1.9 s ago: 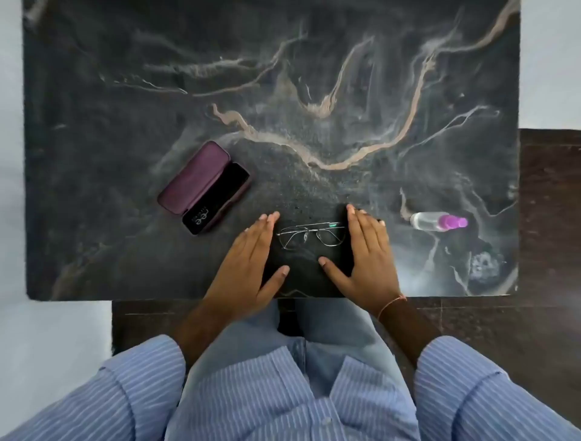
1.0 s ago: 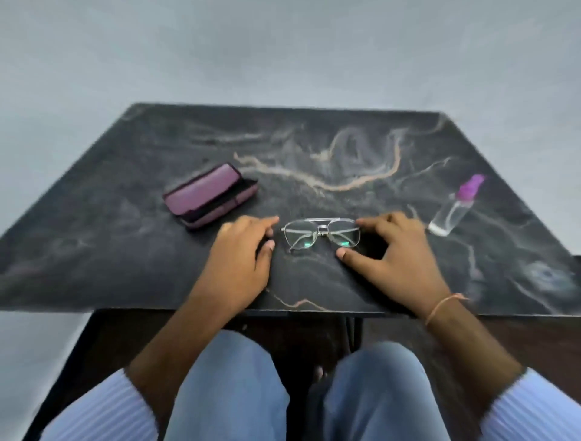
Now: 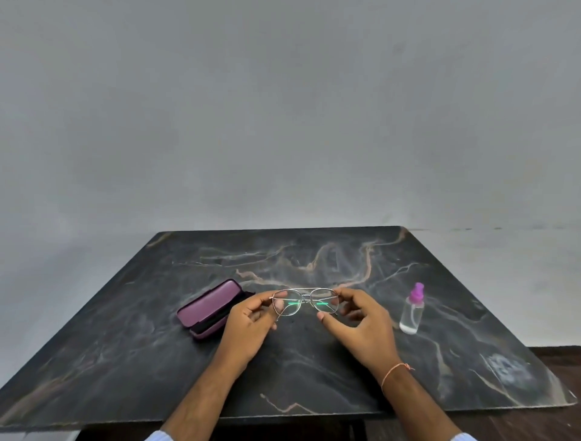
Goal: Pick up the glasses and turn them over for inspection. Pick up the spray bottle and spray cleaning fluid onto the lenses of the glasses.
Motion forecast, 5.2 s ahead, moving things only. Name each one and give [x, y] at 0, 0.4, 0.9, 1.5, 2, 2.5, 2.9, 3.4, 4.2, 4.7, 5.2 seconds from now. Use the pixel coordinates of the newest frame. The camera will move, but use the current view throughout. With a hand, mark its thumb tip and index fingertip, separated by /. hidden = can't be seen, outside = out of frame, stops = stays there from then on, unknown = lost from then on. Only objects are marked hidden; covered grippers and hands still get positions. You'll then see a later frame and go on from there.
left hand: [282, 301]/[285, 291] [278, 300]/[283, 292] [276, 300]/[282, 295] [277, 300]/[283, 293] [276, 300]/[283, 293] [273, 299]/[279, 288] [269, 297]/[276, 285] [261, 303]/[276, 290] [272, 310]/[287, 298] [276, 304]/[280, 323] [272, 298]/[279, 312]
right hand: [319, 317]/[332, 293] [321, 326]/[327, 292] [331, 307]/[326, 298] [334, 303]/[331, 297] [344, 303]/[341, 292] [344, 302]/[341, 291] [342, 303]/[338, 293] [344, 303]/[340, 291] [350, 298]/[348, 287] [350, 298]/[348, 287] [389, 308]/[405, 288]

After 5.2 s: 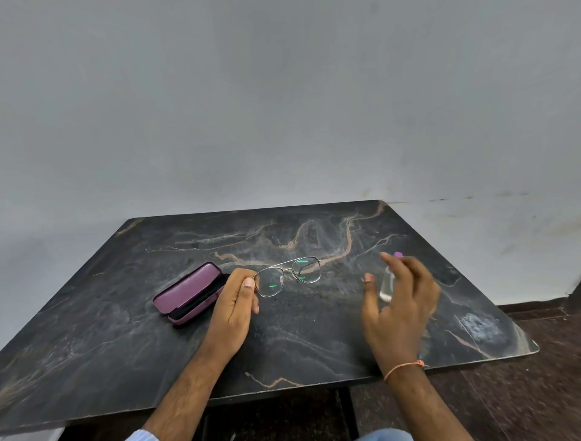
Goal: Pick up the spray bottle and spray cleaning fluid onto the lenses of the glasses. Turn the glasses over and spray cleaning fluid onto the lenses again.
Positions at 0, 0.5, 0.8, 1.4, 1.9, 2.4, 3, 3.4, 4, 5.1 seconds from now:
metal-framed glasses: [288, 275] [286, 273] [284, 274] [283, 273] [283, 272] [280, 273] [283, 272] [285, 271] [285, 272] [278, 241]
clear spray bottle with purple top: [389, 281] [396, 277] [383, 279] [355, 321] [333, 281] [316, 281] [297, 305] [287, 298] [360, 281] [388, 289]
left hand: [251, 279]/[260, 293] [247, 279]/[258, 291] [246, 279]/[257, 290] [245, 278]/[255, 291] [244, 276]/[255, 290] [244, 276]/[255, 290] [246, 276]/[256, 288] [248, 275]/[258, 289] [247, 276]/[257, 290] [237, 258]/[253, 260]
right hand: [371, 280]/[386, 259] [381, 280]/[401, 253] [380, 281]/[394, 252] [359, 303]/[333, 263] [323, 285]/[323, 248] [308, 286]/[304, 257] [291, 315]/[284, 280] [281, 305]/[276, 275] [345, 286]/[358, 253] [329, 288]/[319, 292]

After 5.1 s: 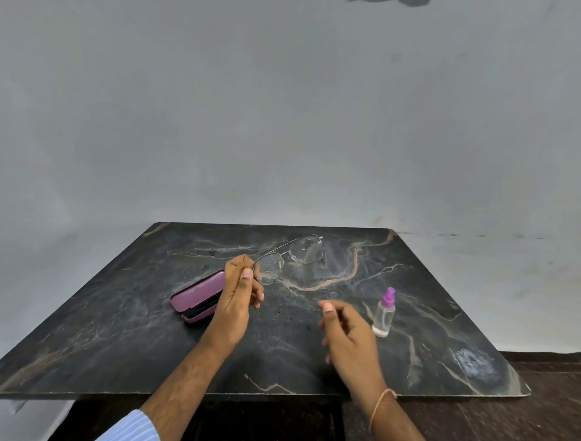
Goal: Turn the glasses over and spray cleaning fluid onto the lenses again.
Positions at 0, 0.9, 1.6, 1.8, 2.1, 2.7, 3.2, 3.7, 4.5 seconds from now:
metal-framed glasses: [287, 256] [299, 326] [297, 318] [294, 304] [279, 294] [279, 285] [275, 280] [278, 282] [279, 284]
clear spray bottle with purple top: [384, 314] [384, 314] [384, 314] [384, 314] [384, 314] [384, 314] [378, 309] [312, 311] [313, 300]
left hand: [250, 268]/[263, 271] [253, 287]/[275, 279] [310, 354]/[309, 348] [282, 328]/[284, 331] [256, 287]/[256, 288] [255, 281]/[257, 279] [249, 279]/[252, 276] stops
right hand: [328, 304]/[319, 308] [293, 259]/[280, 272] [313, 252]/[300, 269] [325, 254]/[313, 275] [325, 264]/[323, 294] [369, 322]/[392, 295] [366, 313]/[383, 281] [307, 297]/[305, 278] [311, 296]/[312, 268]

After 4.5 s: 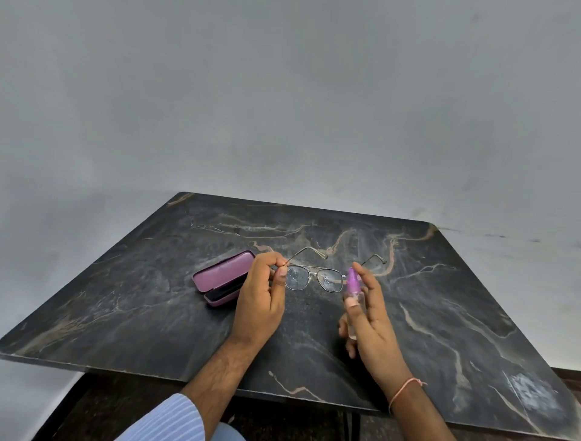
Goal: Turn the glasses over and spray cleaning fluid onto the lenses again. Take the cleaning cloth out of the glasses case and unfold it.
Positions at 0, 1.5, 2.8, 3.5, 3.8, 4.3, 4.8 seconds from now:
metal-framed glasses: [314, 276] [318, 281] [318, 282] [326, 296] [326, 289] [331, 300] [332, 304]
clear spray bottle with purple top: [354, 302] [331, 308] [425, 310] stops
left hand: [282, 266]/[285, 265] [287, 270]/[290, 268] [283, 270]/[286, 267] [287, 273]/[291, 271] [286, 279]/[288, 276] [291, 299]/[296, 294] [288, 301]/[295, 296]
right hand: [350, 296]/[355, 264] [318, 312]/[320, 278] [411, 308]/[426, 297] [402, 274]/[381, 300] [375, 296]/[368, 305] [368, 320]/[361, 325] [363, 329]/[364, 334]

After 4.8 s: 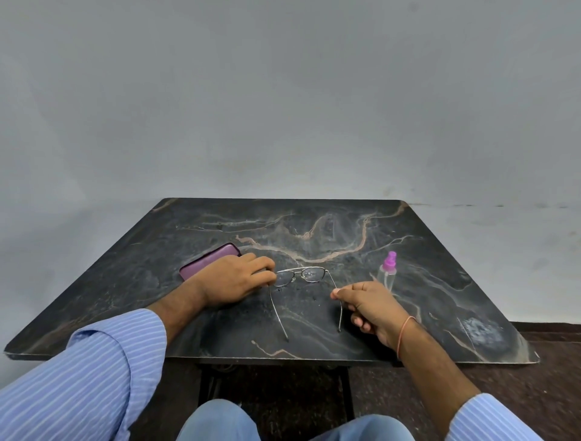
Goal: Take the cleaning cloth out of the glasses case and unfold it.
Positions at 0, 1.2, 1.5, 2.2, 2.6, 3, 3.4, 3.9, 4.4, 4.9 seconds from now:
black cleaning cloth: [202, 276] [202, 276] [200, 280] [198, 272] [221, 261] [259, 309] [284, 299] [296, 310] [294, 309] [291, 314]
left hand: [266, 280]/[272, 276] [214, 285]/[206, 262] [217, 290]/[205, 262] [217, 289]/[201, 260] [214, 278]/[204, 262] [255, 282]/[250, 320] [284, 298]/[289, 276] [273, 306]/[295, 298] [284, 289]/[294, 283] [285, 293]/[295, 300]
right hand: [333, 296]/[335, 301] [238, 258]/[243, 263] [221, 270]/[239, 267] [224, 263]/[231, 266] [253, 252]/[258, 254] [281, 291]/[283, 285] [300, 292]/[304, 259] [317, 292]/[317, 258] [318, 293]/[316, 267] [317, 298]/[308, 294]

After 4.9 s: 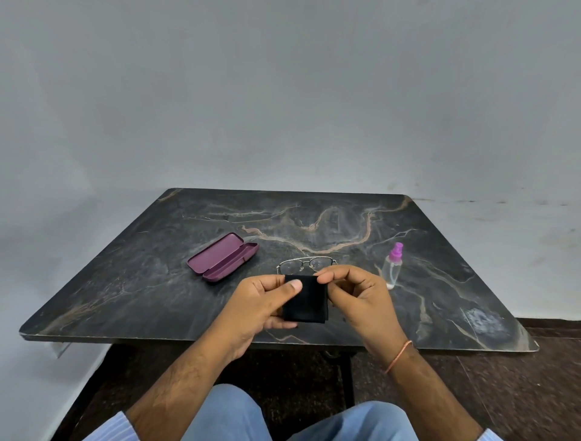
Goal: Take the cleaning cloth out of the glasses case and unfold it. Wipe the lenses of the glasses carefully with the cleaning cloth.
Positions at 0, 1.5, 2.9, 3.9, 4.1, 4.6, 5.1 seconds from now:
black cleaning cloth: [305, 298] [343, 309] [313, 262] [308, 268] [308, 276] [307, 271] [311, 262]
left hand: [296, 280]/[305, 287] [289, 262]/[291, 254] [270, 251]/[273, 242] [287, 286]/[284, 254] stops
right hand: [327, 285]/[319, 280] [352, 308]/[346, 304] [323, 262]/[312, 263] [324, 259]/[304, 263] [324, 259]/[303, 265] [323, 261]/[305, 264] [323, 265]/[314, 261]

